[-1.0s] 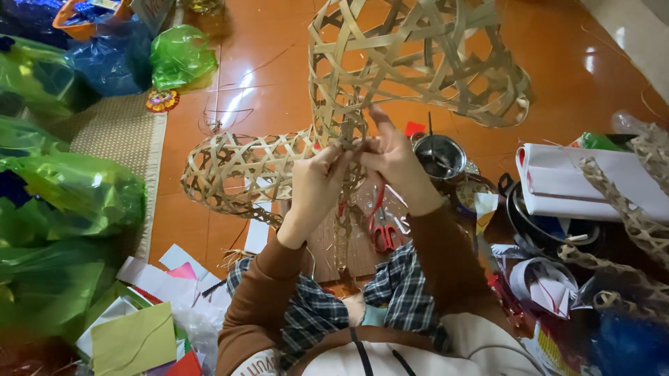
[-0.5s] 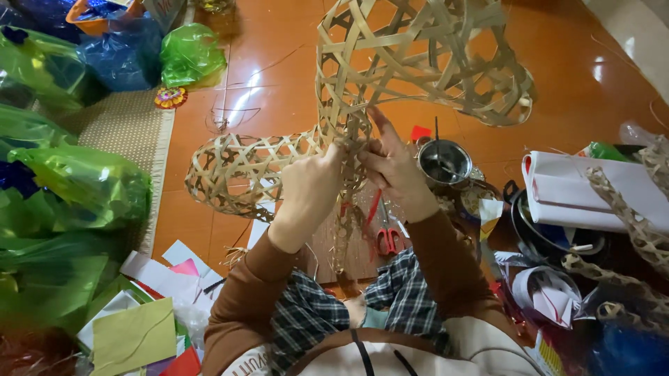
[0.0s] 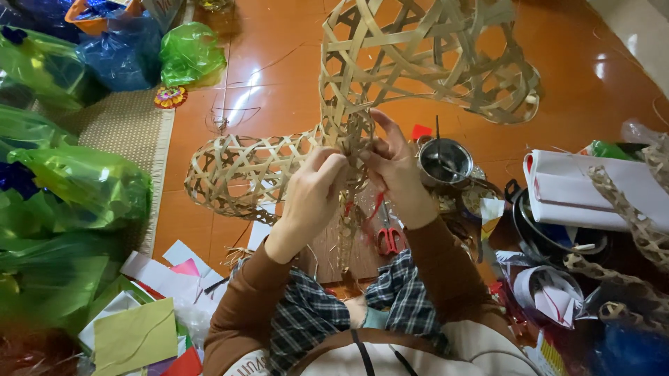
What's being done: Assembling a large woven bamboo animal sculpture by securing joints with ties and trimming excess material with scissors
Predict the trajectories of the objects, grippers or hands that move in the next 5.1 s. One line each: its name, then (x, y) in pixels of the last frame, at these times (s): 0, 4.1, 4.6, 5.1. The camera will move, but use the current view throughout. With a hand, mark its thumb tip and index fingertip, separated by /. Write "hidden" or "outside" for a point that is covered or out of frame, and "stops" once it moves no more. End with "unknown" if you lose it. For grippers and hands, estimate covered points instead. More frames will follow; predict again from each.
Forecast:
large woven bamboo animal sculpture: (355, 110) (304, 91) (308, 100) (315, 110)
red plastic tie strip: (376, 204) hidden hidden (334, 211)
right hand: (364, 153)/(376, 111) (339, 170)/(346, 172) (319, 188)/(317, 181) (327, 171)/(327, 157)

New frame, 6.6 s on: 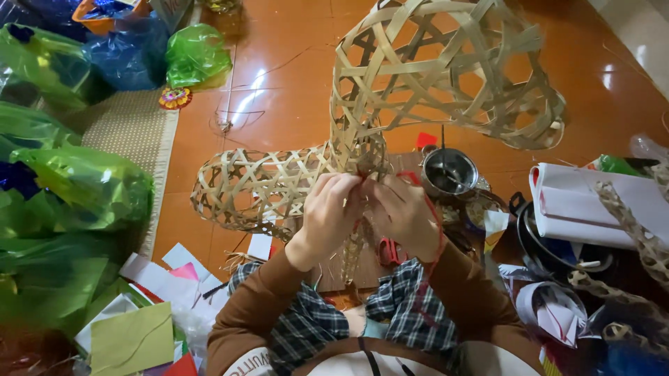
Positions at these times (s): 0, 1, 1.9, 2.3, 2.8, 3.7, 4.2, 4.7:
large woven bamboo animal sculpture: (364, 131) (368, 132) (350, 125) (335, 119) (332, 117) (334, 112) stops
red-handled scissors: (389, 249) (389, 249) (393, 217) (395, 215) (398, 215) (411, 242) (412, 242) (414, 246)
red plastic tie strip: (416, 188) (389, 169) (347, 174) (336, 179) (331, 182) (332, 174) stops
left hand: (361, 180)/(361, 173) (359, 187)/(355, 188) (343, 190)/(343, 180) (336, 193)/(334, 189) (333, 189)/(330, 189) (335, 183)/(334, 187) unknown
right hand: (376, 189)/(365, 188) (392, 166)/(395, 178) (393, 233)/(392, 228) (394, 230)/(396, 220) (393, 238)/(399, 214) (397, 249)/(392, 247) (392, 253)/(389, 245) (398, 246)/(385, 244)

